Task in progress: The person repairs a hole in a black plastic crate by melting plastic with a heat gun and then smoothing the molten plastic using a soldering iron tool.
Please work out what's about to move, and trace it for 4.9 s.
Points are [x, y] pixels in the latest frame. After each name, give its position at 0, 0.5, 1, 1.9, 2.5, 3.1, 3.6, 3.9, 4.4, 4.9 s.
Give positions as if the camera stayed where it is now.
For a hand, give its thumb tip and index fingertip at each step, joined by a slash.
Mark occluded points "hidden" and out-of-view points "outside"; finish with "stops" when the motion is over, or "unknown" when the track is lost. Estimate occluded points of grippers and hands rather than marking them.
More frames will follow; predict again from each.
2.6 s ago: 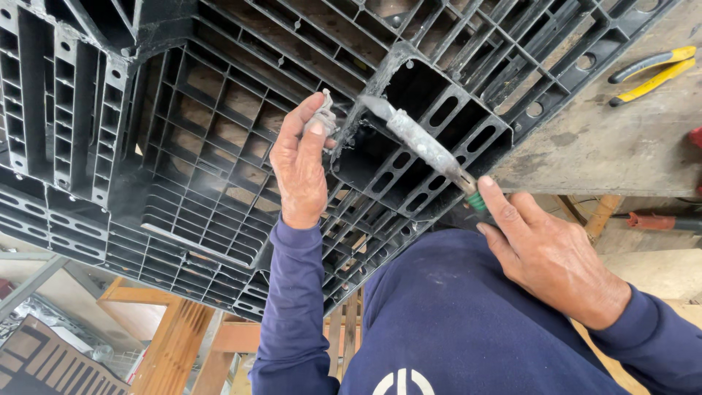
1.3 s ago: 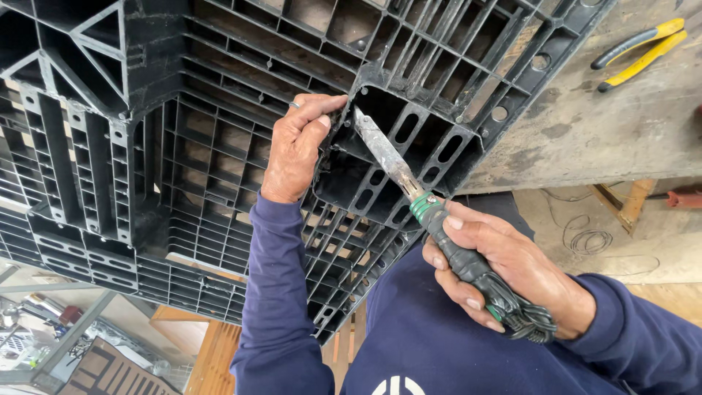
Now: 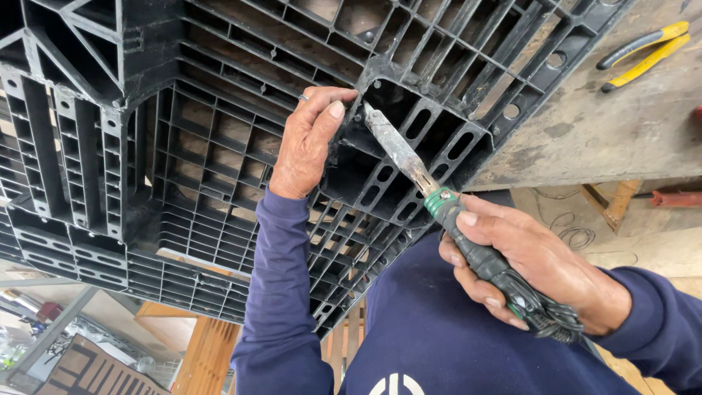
soldering iron with green taped handle: [441, 203] [451, 205] [461, 196] [479, 204] [477, 203] [467, 196] [468, 204] [477, 202] [487, 208] [492, 231]
small crumpled grey rag: hidden hidden hidden [326, 114] [304, 143] stops
left hand: [340, 108]/[354, 96] [342, 110]/[354, 100] [340, 110]/[352, 103] [332, 120]/[327, 83] [309, 143]/[286, 121] [312, 143]/[289, 119] stops
right hand: [465, 218]/[457, 248] [471, 215]/[453, 226] [476, 204]/[470, 225] [534, 197]/[460, 214] [530, 197]/[450, 208] [517, 193]/[440, 200] [519, 200]/[440, 207] [532, 201]/[445, 206] [543, 207]/[453, 211] [553, 234]/[466, 232]

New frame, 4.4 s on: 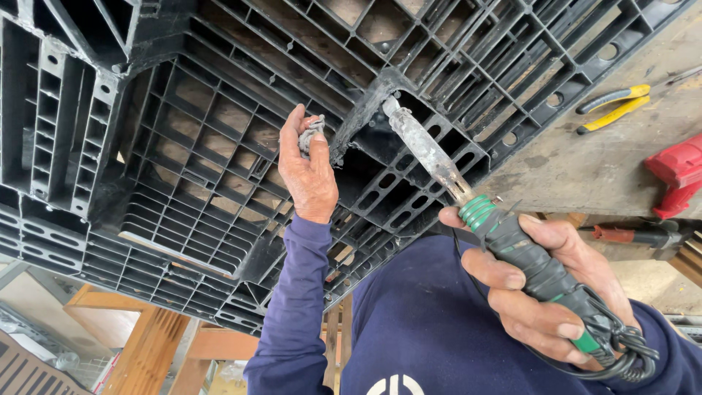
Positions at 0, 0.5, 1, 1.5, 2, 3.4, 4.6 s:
soldering iron with green taped handle: [478, 214] [478, 235] [483, 212] [486, 221] [467, 218] [487, 188] [458, 207]
right hand: [528, 217]/[446, 214] [532, 243]/[454, 234] [481, 245]/[492, 187] [488, 256]/[494, 196] [495, 231]/[483, 255] [518, 199]/[521, 234] [502, 209]/[423, 211]

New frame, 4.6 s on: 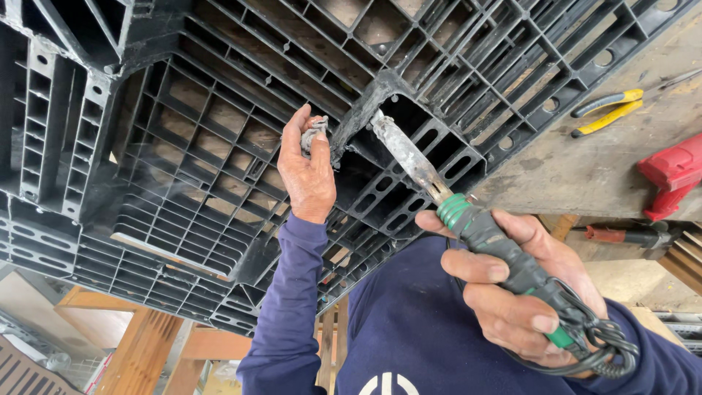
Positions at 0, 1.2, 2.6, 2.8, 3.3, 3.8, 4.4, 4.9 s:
soldering iron with green taped handle: [455, 212] [488, 212] [485, 176] [487, 175] [488, 192] [446, 225] [443, 217] [442, 219]
small crumpled grey rag: [314, 134] [313, 133] [309, 183] [309, 190] [300, 189] [310, 183] [283, 171] [284, 174]
left hand: [319, 136]/[307, 107] [318, 135]/[306, 107] [310, 184]/[301, 166] [318, 179]/[310, 170] [310, 176]/[301, 172] [319, 172]/[313, 167] [284, 167]/[275, 149] [288, 163]/[284, 148]
right hand: [498, 214]/[421, 215] [487, 245]/[498, 185] [490, 206]/[491, 145] [492, 202]/[492, 142] [495, 222]/[492, 161] [455, 254]/[446, 199] stops

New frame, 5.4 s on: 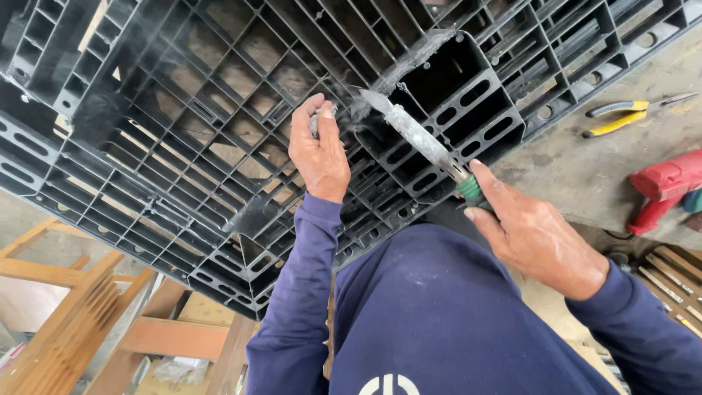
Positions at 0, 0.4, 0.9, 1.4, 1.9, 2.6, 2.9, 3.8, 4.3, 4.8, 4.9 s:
soldering iron with green taped handle: [468, 188] [469, 190] [471, 208] [427, 218] [438, 213] [438, 215] [439, 215] [425, 218] [420, 218] [431, 214] [424, 215]
small crumpled grey rag: [318, 121] [320, 120] [326, 113] [344, 126] [350, 122] [351, 121] [353, 118] [353, 117] [358, 116] stops
left hand: [325, 112]/[325, 101] [327, 111]/[325, 98] [328, 106]/[326, 94] [329, 99]/[353, 106] [333, 98]/[352, 103] [332, 101]/[354, 110] [337, 101]/[356, 108] [338, 98]/[358, 103] [342, 96]/[362, 102] [342, 95]/[357, 95] [345, 96]/[366, 101]
right hand: [472, 222]/[478, 166] [471, 215]/[477, 159] [476, 237]/[479, 183] [446, 224]/[436, 256] [463, 218]/[429, 221] [468, 217]/[423, 216] [469, 218]/[420, 216] [437, 224]/[418, 247] [431, 227]/[414, 248] [443, 225]/[421, 242] [438, 223]/[416, 242]

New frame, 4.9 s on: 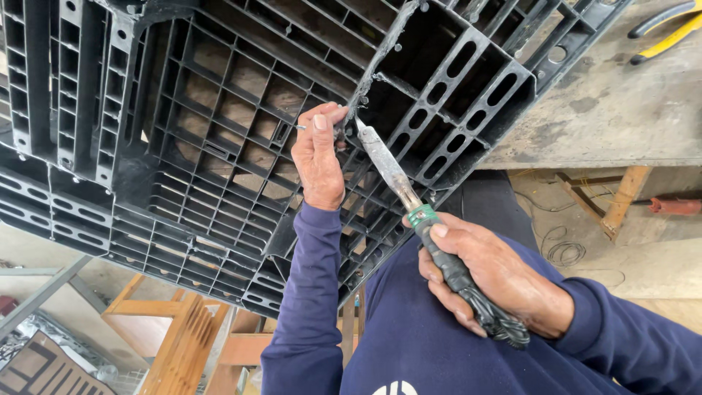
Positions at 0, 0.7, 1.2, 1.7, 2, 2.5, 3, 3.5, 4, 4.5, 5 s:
soldering iron with green taped handle: [422, 217] [412, 218] [418, 219] [435, 210] [426, 219] [443, 205] [454, 211] [439, 206] [440, 202] [442, 202] [451, 218]
right hand: [436, 223]/[421, 245] [426, 226]/[396, 226] [442, 225]/[395, 226] [471, 210]/[407, 216] [455, 220]/[405, 227] [467, 199]/[429, 217] [469, 210]/[445, 232] [464, 204]/[428, 223] [471, 199]/[422, 219] [478, 194]/[423, 216] [483, 217]/[435, 234]

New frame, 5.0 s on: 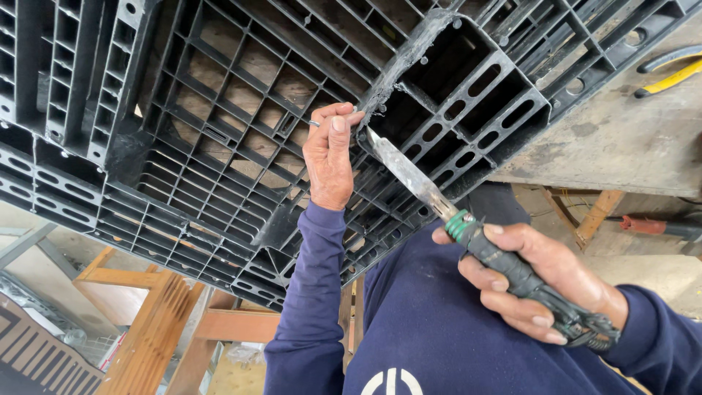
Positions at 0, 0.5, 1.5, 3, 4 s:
soldering iron with green taped handle: [461, 226] [435, 221] [416, 224] [425, 241] [445, 222]
left hand: [340, 121]/[361, 116] [334, 119]/[357, 114] [326, 121]/[351, 115] [318, 121]/[347, 115] [314, 123]/[348, 116]
right hand: [494, 228]/[442, 239] [467, 225]/[415, 235] [436, 232]/[395, 234] [459, 250]/[401, 252] [439, 250]/[453, 190]

